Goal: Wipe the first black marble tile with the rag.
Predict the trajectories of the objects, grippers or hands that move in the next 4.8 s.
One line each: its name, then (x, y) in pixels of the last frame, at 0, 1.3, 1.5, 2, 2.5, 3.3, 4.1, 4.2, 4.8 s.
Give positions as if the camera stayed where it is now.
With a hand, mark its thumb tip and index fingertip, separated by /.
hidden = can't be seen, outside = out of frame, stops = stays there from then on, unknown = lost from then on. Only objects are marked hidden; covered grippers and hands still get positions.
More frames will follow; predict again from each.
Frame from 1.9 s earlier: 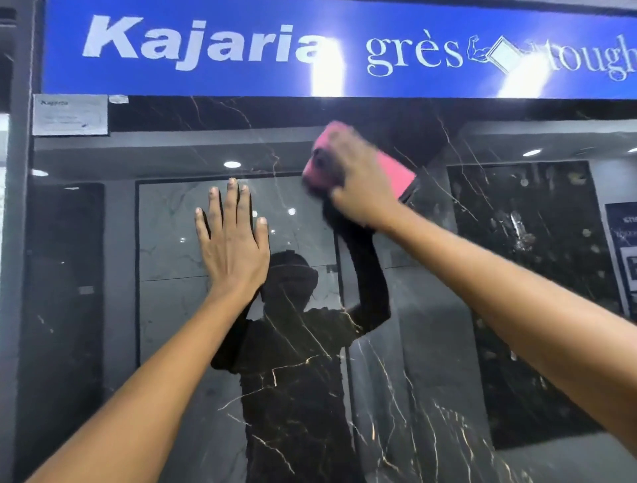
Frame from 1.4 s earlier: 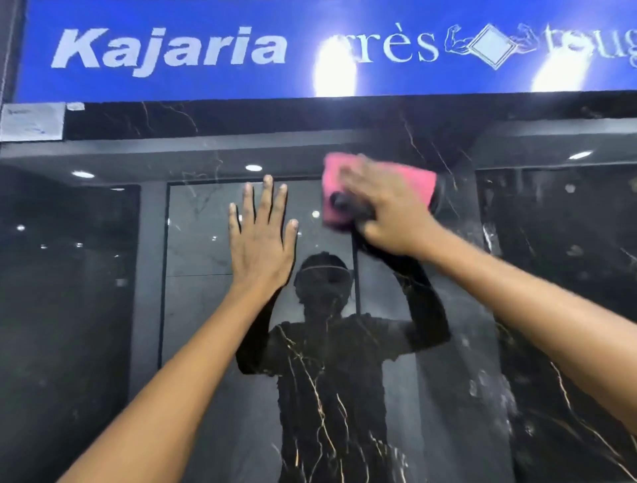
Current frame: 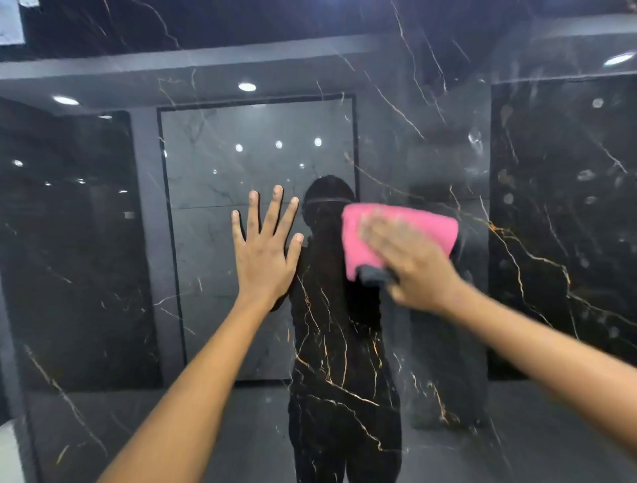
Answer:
pink cleaning rag with gray edge: (395, 242) (430, 233) (384, 358) (369, 336) (393, 417) outside (454, 323) (433, 436) outside
left hand: (295, 232)/(287, 196) (282, 321)/(272, 287) (282, 321)/(272, 287) (281, 320)/(272, 287) (282, 373)/(272, 339) (275, 388)/(271, 354) (342, 385)/(337, 350) (350, 388)/(346, 353) (351, 393)/(346, 360)
right hand: (389, 267)/(363, 228) (406, 268)/(391, 232) (393, 379)/(357, 348) (383, 354)/(339, 338) (398, 422)/(362, 386) outside (431, 367)/(423, 326) (429, 463)/(397, 423) outside/(402, 474)

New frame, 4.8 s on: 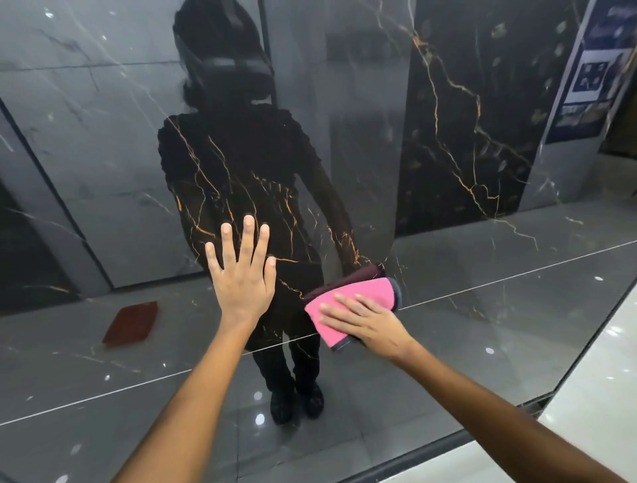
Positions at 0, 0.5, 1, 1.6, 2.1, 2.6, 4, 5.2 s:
pink cleaning rag with gray edge: (351, 310) (333, 312) (366, 282) (349, 215) (346, 159) (349, 75) outside outside
left hand: (266, 253)/(256, 222) (266, 252)/(256, 221) (265, 249)/(255, 216) (203, 122)/(168, 68) (202, 124)/(164, 68) (202, 124)/(164, 71) outside outside
right hand: (361, 324)/(320, 309) (323, 315)/(364, 285) (348, 297)/(377, 259) (354, 225)/(319, 200) (364, 161)/(323, 123) (359, 104)/(309, 59) outside outside

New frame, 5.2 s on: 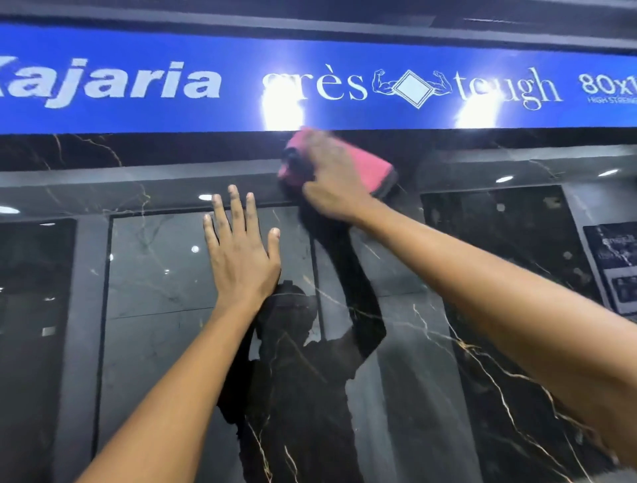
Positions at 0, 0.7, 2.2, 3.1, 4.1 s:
pink cleaning rag with gray edge: (338, 166) (411, 158) (471, 220) (532, 230) (495, 315)
left hand: (267, 227)/(239, 193) (267, 223)/(241, 194) (370, 209)/(350, 180) (384, 302)/(358, 269) (385, 307)/(362, 276)
right hand: (306, 178)/(308, 152) (400, 162)/(401, 134) (465, 245)/(430, 213) (514, 275)/(492, 230) (502, 380)/(460, 332)

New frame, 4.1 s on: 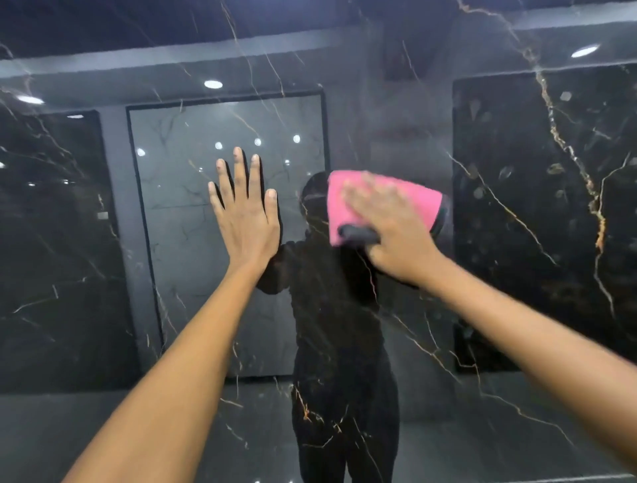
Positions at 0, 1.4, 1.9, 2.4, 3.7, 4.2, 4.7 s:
pink cleaning rag with gray edge: (383, 207) (406, 251) (371, 308) (423, 307) (315, 348) (323, 341) (360, 277)
left hand: (268, 194)/(249, 162) (266, 304)/(249, 274) (265, 306)/(249, 276) (301, 364)/(291, 328) (225, 334)/(212, 306) (219, 339)/(206, 307) (218, 340)/(207, 308)
right hand: (376, 266)/(343, 222) (385, 288)/(368, 249) (363, 345)/(335, 300) (417, 326)/(406, 290) (321, 376)/(279, 347) (336, 348)/(295, 325) (342, 301)/(329, 263)

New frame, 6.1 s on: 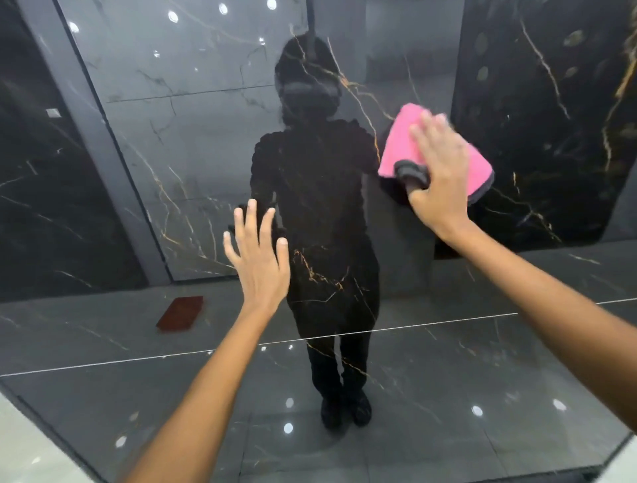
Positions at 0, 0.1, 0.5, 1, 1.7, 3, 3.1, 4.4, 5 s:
pink cleaning rag with gray edge: (432, 156) (435, 175) (471, 178) (433, 207) (389, 336) (546, 204) (496, 201) (580, 1) outside
left hand: (277, 238)/(266, 209) (304, 240)/(296, 211) (329, 244)/(321, 216) (329, 246)/(322, 217) (331, 247)/(324, 219) (372, 241)/(367, 217) (371, 200)/(362, 171) (318, 63)/(302, 15) (315, 63)/(298, 12)
right hand: (416, 184)/(408, 134) (405, 228)/(390, 185) (448, 224)/(437, 174) (419, 238)/(408, 194) (410, 338)/(368, 328) (523, 211)/(573, 178) (458, 237)/(470, 191) (557, 27)/outside (466, 39)/outside

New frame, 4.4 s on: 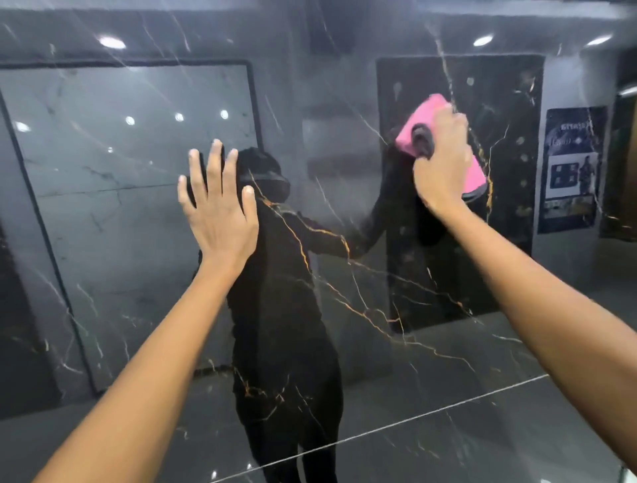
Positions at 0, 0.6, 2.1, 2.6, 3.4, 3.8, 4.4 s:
pink cleaning rag with gray edge: (441, 147) (374, 140) (319, 43) outside (365, 86) (444, 48) outside
left hand: (242, 188)/(226, 153) (240, 188)/(222, 150) (219, 76)/(194, 28) (217, 75)/(193, 29) (298, 29)/(282, 13) (324, 55)/(303, 12) (325, 56)/(306, 13)
right hand: (430, 163)/(443, 114) (364, 171)/(349, 120) (328, 58)/(300, 2) outside (349, 120)/(334, 62) (418, 80)/(412, 29) outside

